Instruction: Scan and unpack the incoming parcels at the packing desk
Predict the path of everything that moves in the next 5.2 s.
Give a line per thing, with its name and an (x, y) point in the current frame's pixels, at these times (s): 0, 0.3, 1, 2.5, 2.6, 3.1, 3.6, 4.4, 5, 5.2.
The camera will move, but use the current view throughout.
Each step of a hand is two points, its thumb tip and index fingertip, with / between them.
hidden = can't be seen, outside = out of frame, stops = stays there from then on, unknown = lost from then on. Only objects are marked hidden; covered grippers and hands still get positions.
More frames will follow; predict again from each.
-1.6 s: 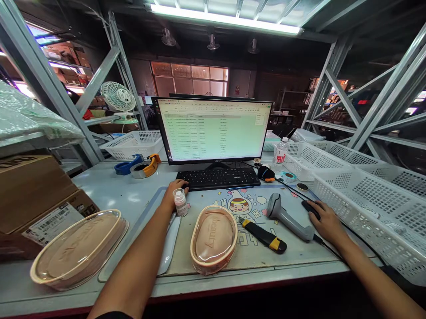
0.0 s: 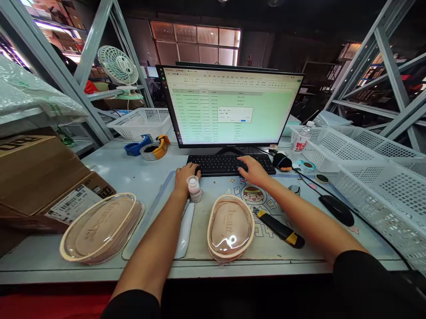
right hand: (240, 168)/(236, 159) (229, 169)/(227, 161) (220, 177)/(220, 166) (213, 175)/(214, 164) (212, 176)/(214, 164) (210, 177)/(212, 165) (212, 176)/(214, 162) (323, 198)/(324, 187) (325, 206)/(324, 197) (325, 207)/(323, 197)

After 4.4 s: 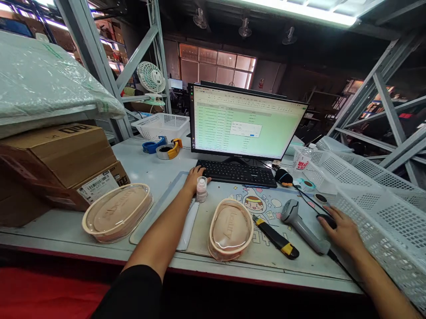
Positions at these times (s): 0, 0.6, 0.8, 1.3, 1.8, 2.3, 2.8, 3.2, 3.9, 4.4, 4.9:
right hand: (320, 216)/(322, 206) (322, 225)/(321, 216) (322, 225)/(321, 216) (323, 225)/(322, 216) (323, 225)/(321, 217) (323, 225)/(324, 215) (324, 226)/(324, 216) stops

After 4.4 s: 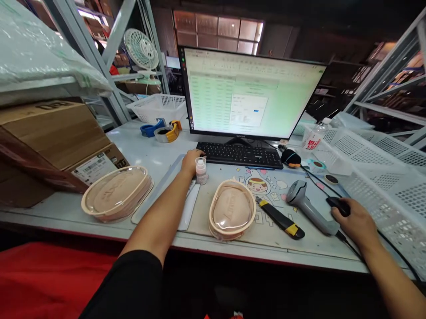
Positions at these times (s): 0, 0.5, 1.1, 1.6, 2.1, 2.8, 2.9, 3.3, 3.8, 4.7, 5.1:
left hand: (204, 156)/(205, 155) (204, 157)/(204, 153) (212, 163)/(209, 151) (212, 163)/(210, 153) (212, 163)/(210, 152) (212, 163)/(210, 152) (212, 163)/(210, 152) (212, 163)/(210, 152) (212, 163)/(209, 153) (215, 166)/(213, 153) (216, 166)/(214, 155)

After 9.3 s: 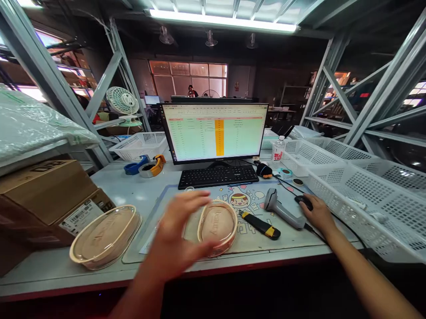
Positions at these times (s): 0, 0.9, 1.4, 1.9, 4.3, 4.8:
oval clear case with beige rim: (105, 236) (105, 236) (104, 240) (84, 284) outside outside
black computer mouse: (304, 202) (311, 209) stops

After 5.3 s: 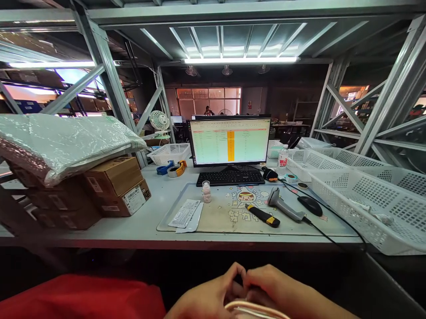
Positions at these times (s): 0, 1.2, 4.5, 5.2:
oval clear case with beige rim: (256, 311) (225, 221) (220, 220) (220, 220)
left hand: outside/(245, 279) (235, 242)/(235, 213) (286, 292)/(268, 243) (228, 222)/(238, 219)
right hand: (247, 275)/(250, 270) (235, 233)/(232, 219) unknown

